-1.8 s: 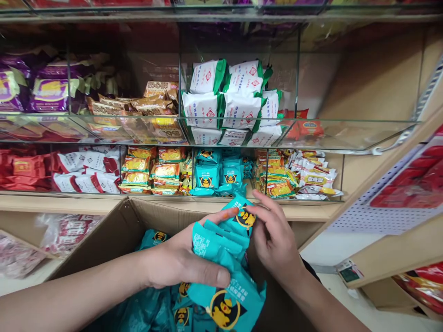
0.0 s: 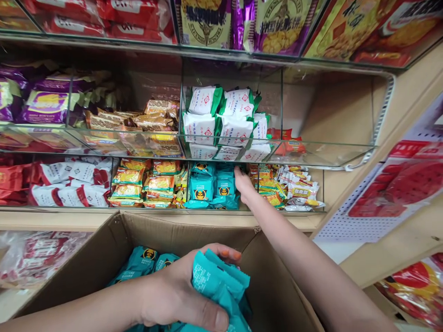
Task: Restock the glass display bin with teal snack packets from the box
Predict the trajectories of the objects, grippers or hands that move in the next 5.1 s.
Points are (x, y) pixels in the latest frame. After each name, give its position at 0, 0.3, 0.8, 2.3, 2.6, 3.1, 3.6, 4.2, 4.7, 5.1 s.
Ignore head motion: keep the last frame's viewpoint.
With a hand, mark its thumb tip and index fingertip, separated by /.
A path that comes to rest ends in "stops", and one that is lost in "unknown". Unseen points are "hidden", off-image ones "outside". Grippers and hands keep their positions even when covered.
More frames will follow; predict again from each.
bunch of teal snack packets: (221, 289) (222, 286) (199, 238) (205, 247) (206, 242) (206, 242) (211, 246) (214, 272) stops
teal snack packet: hidden hidden (226, 246) (231, 238) (232, 231) (232, 229) (240, 194) hidden hidden hidden
left hand: outside/(239, 260) (224, 325)/(238, 256) (219, 230)/(221, 226) (225, 232)/(226, 230) (225, 226)/(226, 223) (224, 227)/(226, 222) (224, 231)/(225, 229) (231, 254)/(236, 243) (233, 257)/(233, 249) (232, 259)/(233, 252)
right hand: (236, 164)/(231, 170) (232, 161)/(229, 169) (231, 234)/(233, 214) (240, 240)/(249, 228) (242, 239)/(251, 225) (237, 247)/(238, 225) (246, 208)/(242, 192) (240, 174)/(239, 176) unknown

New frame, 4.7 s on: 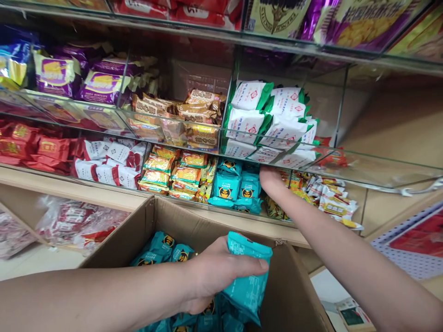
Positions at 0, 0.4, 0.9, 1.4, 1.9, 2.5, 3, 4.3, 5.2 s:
bunch of teal snack packets: (246, 274) (248, 276) (247, 273) (234, 236) (235, 239) (231, 236) (235, 235) (243, 266) (257, 244)
teal snack packet: hidden hidden hidden hidden (267, 227) (253, 236) (258, 207) hidden hidden
left hand: (271, 266)/(267, 256) (270, 268)/(265, 259) (271, 260)/(266, 254) (237, 205)/(250, 221) (246, 216)/(253, 224) (253, 234)/(253, 224) (248, 218)/(249, 221) (261, 262)/(262, 254) (254, 226)/(254, 220)

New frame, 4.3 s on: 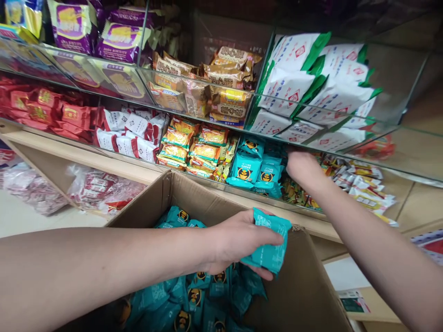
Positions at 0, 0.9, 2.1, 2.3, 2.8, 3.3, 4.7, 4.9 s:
bunch of teal snack packets: (267, 242) (283, 222) (281, 182) (289, 156) hidden hidden hidden hidden
left hand: (290, 240)/(288, 233) (284, 203)/(280, 200) (284, 188)/(277, 187) (292, 228)/(284, 216) (298, 299)/(296, 289) (298, 312)/(297, 304) (285, 228)/(280, 231) (289, 229)/(284, 232)
right hand: (292, 163)/(286, 159) (299, 251)/(295, 239) (292, 203)/(291, 180) (297, 167)/(293, 156) (283, 136)/(281, 126) (284, 161)/(279, 158) (300, 227)/(301, 204) (297, 227)/(294, 212)

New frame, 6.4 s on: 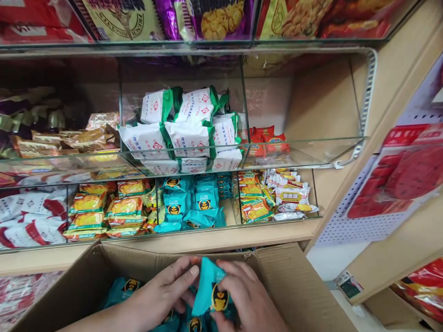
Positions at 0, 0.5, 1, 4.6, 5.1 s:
left hand: (199, 267)/(205, 264) (201, 329)/(207, 324) outside outside outside
right hand: (222, 307)/(219, 289) (218, 196)/(215, 193) unknown

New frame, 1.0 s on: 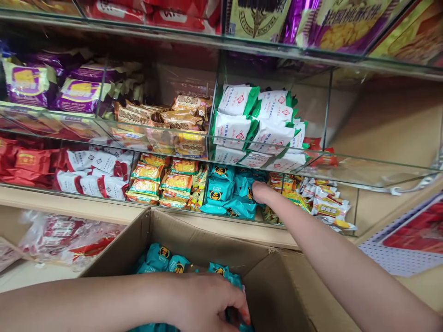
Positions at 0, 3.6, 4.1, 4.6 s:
left hand: outside/(254, 331) outside outside outside

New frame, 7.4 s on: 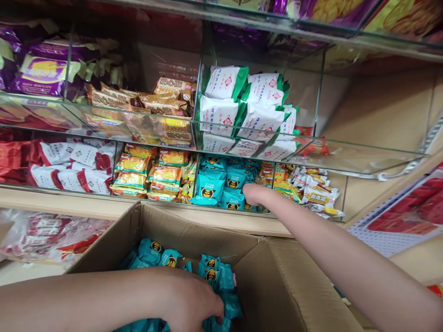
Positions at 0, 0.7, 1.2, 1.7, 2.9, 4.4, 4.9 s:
left hand: outside/(222, 325) outside/(226, 322) outside/(227, 320) outside/(230, 316) outside/(229, 319) (258, 303)/(255, 294) (253, 328)/(256, 320)

